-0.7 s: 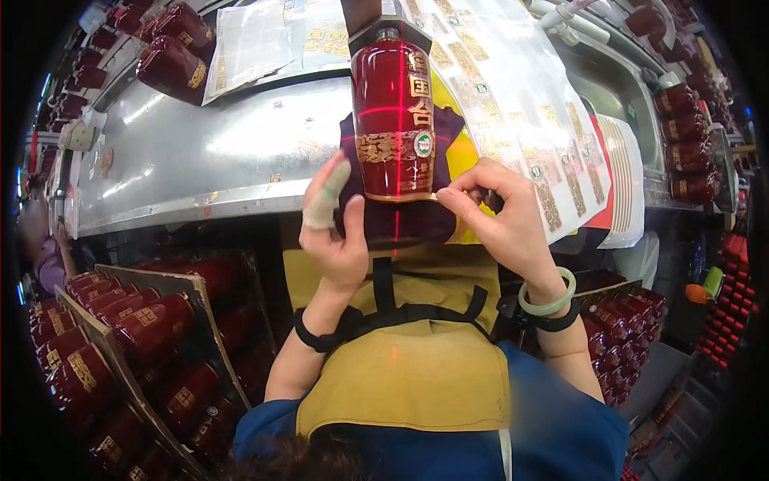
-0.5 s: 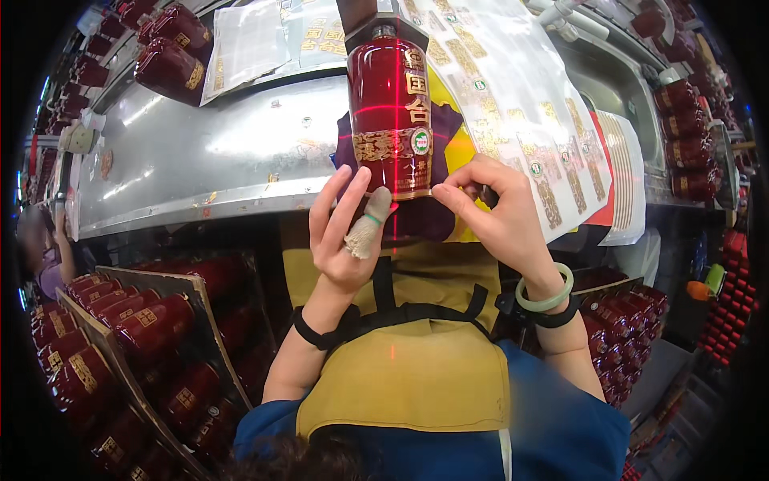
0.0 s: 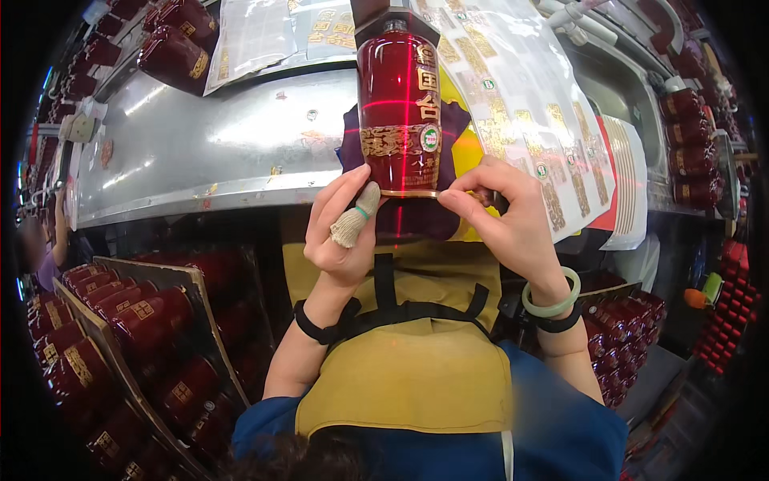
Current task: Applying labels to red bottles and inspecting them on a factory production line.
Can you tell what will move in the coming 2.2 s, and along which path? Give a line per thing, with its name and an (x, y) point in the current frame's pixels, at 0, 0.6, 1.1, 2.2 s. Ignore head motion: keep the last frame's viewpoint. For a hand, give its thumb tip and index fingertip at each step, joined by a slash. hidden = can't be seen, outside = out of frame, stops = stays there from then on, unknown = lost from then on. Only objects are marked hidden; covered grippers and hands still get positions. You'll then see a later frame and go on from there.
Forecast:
left hand: (374, 192)/(366, 174) (374, 190)/(368, 175) (383, 185)/(379, 175) (395, 190)/(385, 171)

